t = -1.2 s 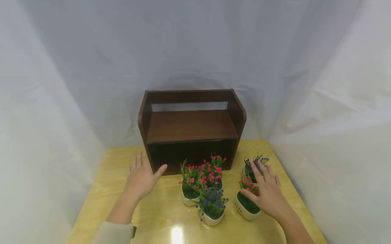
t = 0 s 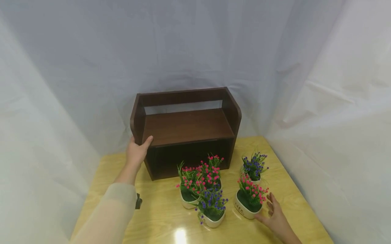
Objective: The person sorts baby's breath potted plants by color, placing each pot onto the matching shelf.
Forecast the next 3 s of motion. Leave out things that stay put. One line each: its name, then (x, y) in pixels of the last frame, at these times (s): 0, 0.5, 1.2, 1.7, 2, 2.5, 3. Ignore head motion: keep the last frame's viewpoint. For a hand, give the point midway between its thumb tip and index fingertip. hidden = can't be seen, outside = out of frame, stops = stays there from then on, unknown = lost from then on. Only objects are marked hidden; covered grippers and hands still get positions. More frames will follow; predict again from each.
pink baby's breath in white pot: (250, 198) (249, 196) (246, 197) (246, 196) (244, 191) (241, 175) (237, 164)
right hand: (256, 201) (248, 202) (244, 204) (243, 203) (242, 199) (239, 184) (236, 175)

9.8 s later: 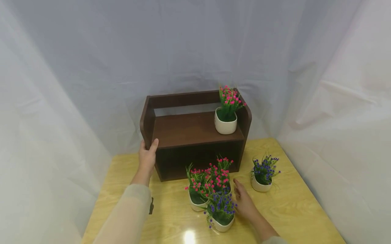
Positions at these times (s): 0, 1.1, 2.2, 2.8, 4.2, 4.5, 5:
pink baby's breath in white pot: (221, 178) (222, 178) (226, 174) (226, 168) (210, 137) (207, 132) (204, 125)
right hand: (227, 185) (222, 185) (226, 179) (223, 172) (210, 143) (207, 137) (205, 130)

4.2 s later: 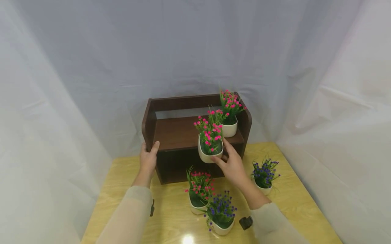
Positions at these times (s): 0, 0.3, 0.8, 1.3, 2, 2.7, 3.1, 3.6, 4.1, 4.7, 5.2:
pink baby's breath in white pot: (211, 140) (207, 135) (204, 128) (202, 122) (200, 118) stops
right hand: (211, 146) (208, 140) (205, 133) (202, 128) (201, 124) (202, 123) (204, 124) (213, 143) (228, 170) (248, 186) (260, 192)

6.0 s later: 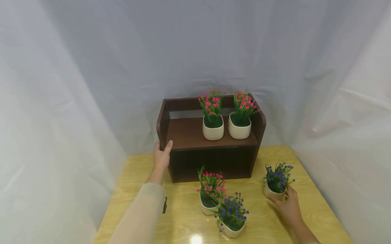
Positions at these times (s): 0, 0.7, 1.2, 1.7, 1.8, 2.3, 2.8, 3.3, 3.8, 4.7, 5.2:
purple baby's breath in white pot: (277, 183) (277, 182) (277, 183) (267, 183) (264, 183) (248, 179) (241, 173) (236, 168) (235, 164) (235, 160) (235, 160)
right hand: (270, 187) (271, 187) (271, 188) (261, 187) (258, 187) (244, 184) (236, 177) (232, 171) (232, 167) (227, 169) (229, 164)

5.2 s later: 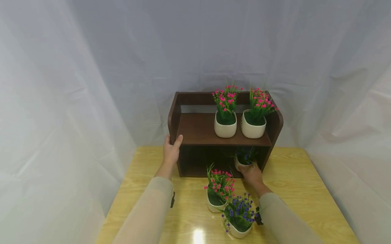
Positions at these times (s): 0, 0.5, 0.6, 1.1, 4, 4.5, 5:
right hand: (238, 163) (242, 166) (243, 167) (248, 174) (218, 186) (214, 185) unknown

